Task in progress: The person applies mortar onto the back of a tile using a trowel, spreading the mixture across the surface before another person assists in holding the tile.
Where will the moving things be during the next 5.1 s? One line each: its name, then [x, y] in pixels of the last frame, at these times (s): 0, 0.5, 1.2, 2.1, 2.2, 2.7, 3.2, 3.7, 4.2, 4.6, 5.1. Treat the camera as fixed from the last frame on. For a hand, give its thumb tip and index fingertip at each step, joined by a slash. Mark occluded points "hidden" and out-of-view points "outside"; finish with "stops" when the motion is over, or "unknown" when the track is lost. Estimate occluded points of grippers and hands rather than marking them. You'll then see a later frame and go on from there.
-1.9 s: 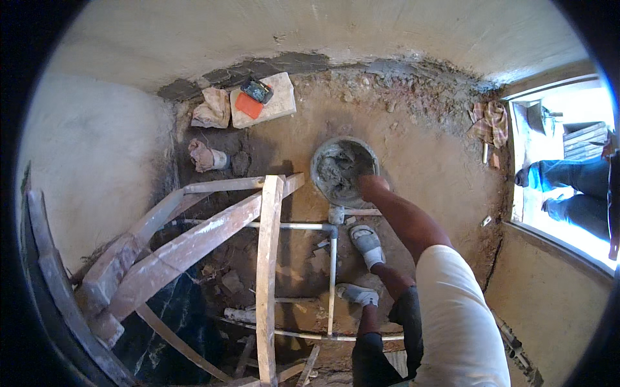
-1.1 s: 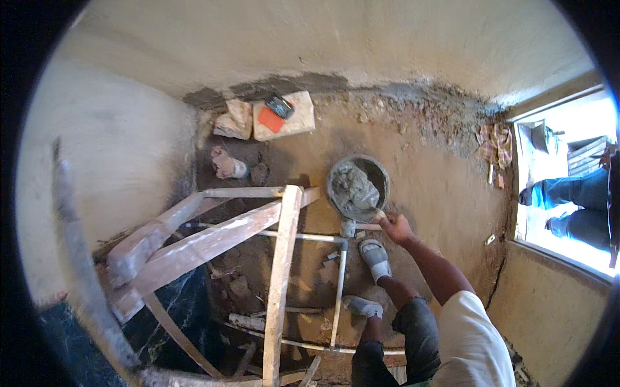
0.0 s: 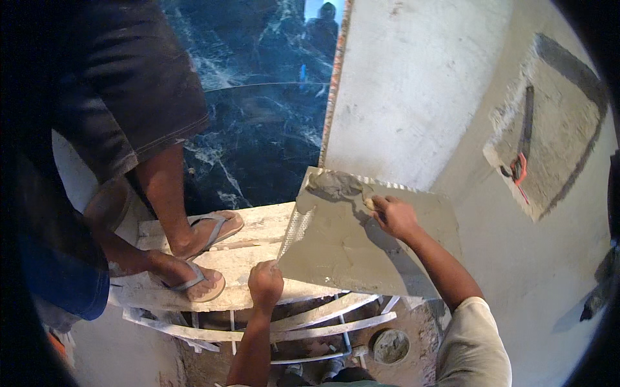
wooden-handled trowel: [358, 194] [356, 186] [360, 191] [361, 182] [353, 181] [346, 188] [342, 211] [337, 189] [339, 243] [346, 235] [325, 263]
large mortar-coated tile: [368, 237] [362, 237] [359, 240] [358, 241] [354, 240] [354, 239] [353, 241] [353, 238] [354, 236] [356, 237] [360, 233]
right hand: [378, 214]/[378, 201] [373, 202]/[369, 189] [377, 203]/[380, 194] [379, 180]/[379, 190] [370, 176]/[371, 187] [363, 180]/[365, 192] [367, 201]/[374, 209] [353, 177]/[359, 189] [364, 235]/[364, 233] [367, 234]/[371, 250] [351, 268]/[354, 263]

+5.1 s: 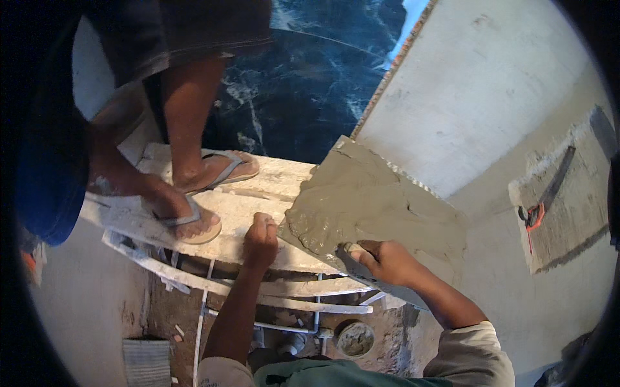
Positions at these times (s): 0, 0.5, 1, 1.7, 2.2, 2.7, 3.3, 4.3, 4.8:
wooden-handled trowel: [331, 239] [402, 189] [386, 206] [362, 239] [342, 296] [361, 324] [424, 319] [361, 345] [352, 343]
large mortar-coated tile: [373, 219] [381, 224] [381, 227] [384, 229] [385, 232] [383, 233] [386, 232] [422, 121] [424, 114]
left hand: [270, 222]/[269, 220] [271, 230]/[263, 219] [262, 226]/[258, 220] [265, 223]/[261, 217] [271, 226]/[264, 212] [268, 224]/[260, 208] [261, 213]/[257, 201] [280, 172]/[275, 161] [281, 169]/[276, 160]
right hand: [358, 253]/[360, 248] [409, 198]/[417, 204] [404, 214]/[402, 228] [374, 245]/[371, 258] [351, 325]/[351, 323] [349, 357]/[359, 351] [415, 343]/[421, 340] [353, 350]/[352, 350] [345, 348]/[344, 351]

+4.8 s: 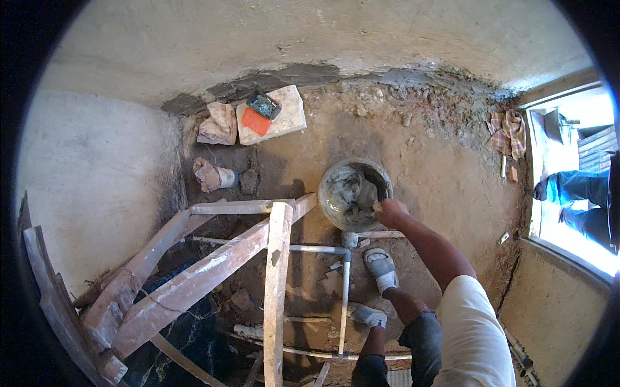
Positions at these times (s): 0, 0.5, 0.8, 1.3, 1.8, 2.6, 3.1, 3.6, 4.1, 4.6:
wooden-handled trowel: [366, 198] [360, 208] [384, 216] hidden hidden hidden hidden hidden [79, 356] hidden
large mortar-coated tile: hidden hidden [98, 307] [128, 303] [114, 345] [109, 372] [110, 368] [110, 372] [110, 371] [114, 361]
right hand: [374, 216]/[382, 212] [370, 229]/[375, 227] [401, 248]/[407, 240] unknown

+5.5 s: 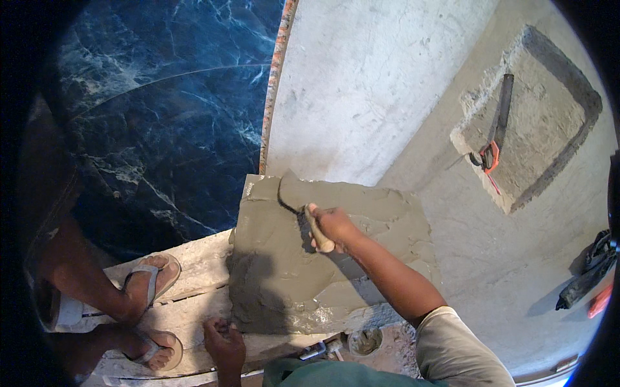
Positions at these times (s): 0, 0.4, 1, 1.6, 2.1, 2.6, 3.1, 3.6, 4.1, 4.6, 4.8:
wooden-handled trowel: [298, 200] [314, 215] [262, 206] [310, 201] [411, 209] [476, 273] [388, 353] [368, 340] [365, 342] [405, 358] [444, 344]
large mortar-coated tile: [329, 256] [324, 255] [321, 250] [320, 251] [326, 251] [334, 265] [287, 222] [327, 111] [325, 106] [292, 233] [329, 248]
left hand: [231, 328]/[220, 321] [235, 329]/[222, 322] [238, 329]/[225, 322] [236, 331]/[223, 324] [224, 326]/[213, 321] [210, 327]/[203, 322] [173, 294]/[167, 288] [197, 261]/[190, 257] [191, 261]/[185, 256] [179, 298]/[177, 290] [201, 311]/[199, 307]
right hand: [310, 205]/[310, 223] [330, 222]/[333, 241] [278, 208]/[283, 226] [329, 213]/[339, 216] [419, 217]/[426, 231] [491, 289]/[482, 301] [385, 365]/[385, 367] [362, 346]/[361, 349] [361, 352]/[359, 355] [401, 377]/[399, 377] [442, 370]/[439, 371]

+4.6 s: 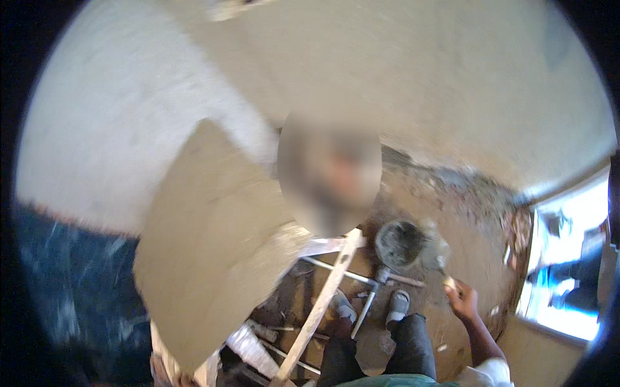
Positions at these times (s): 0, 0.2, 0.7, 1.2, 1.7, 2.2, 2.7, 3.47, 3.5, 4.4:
wooden-handled trowel: [437, 258] [451, 237] [140, 253] [135, 253] [142, 257] [134, 277] [133, 269] [134, 265] [133, 265] [142, 265]
large mortar-coated tile: [213, 247] [221, 242] [181, 280] [167, 301] stops
left hand: [184, 373]/[184, 368] [191, 374]/[189, 372] [201, 373]/[198, 370] stops
right hand: [446, 289]/[448, 286] [473, 288]/[475, 282] [152, 264]/[168, 242] [146, 249]/[136, 240] [145, 252]/[150, 239] [120, 263]/[136, 261] [127, 258]/[140, 257] [118, 246]/[134, 241] [119, 248]/[135, 242] [128, 245]/[145, 247]

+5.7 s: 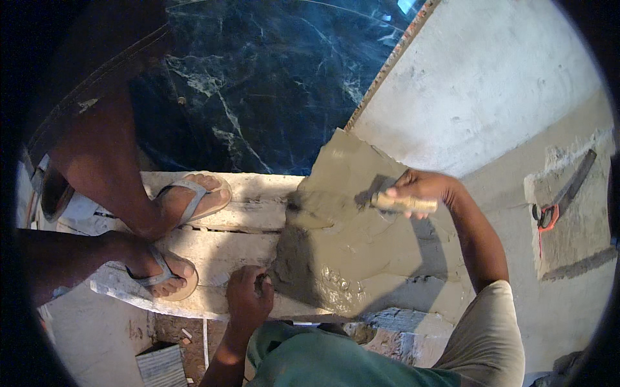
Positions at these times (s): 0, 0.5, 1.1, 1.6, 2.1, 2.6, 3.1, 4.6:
wooden-handled trowel: [354, 195] [382, 249] [316, 300] [349, 257] [320, 296] [388, 340] [400, 376] hidden
large mortar-coated tile: [368, 234] [381, 243] [391, 250] [390, 242] [385, 243] [397, 244] [388, 230] [400, 246]
left hand: [267, 281]/[262, 272] [262, 275]/[260, 266] [246, 251]/[258, 254] [248, 243]/[259, 249] [243, 248]/[249, 246] [248, 250]/[239, 234] [232, 235]/[227, 222] [326, 320]/[324, 310]
right hand: [387, 195]/[393, 209] [405, 272]/[405, 267] [324, 323]/[331, 318] [378, 264]/[372, 276] [350, 302]/[355, 313] [398, 372]/[397, 357] outside [450, 287]/[442, 276]

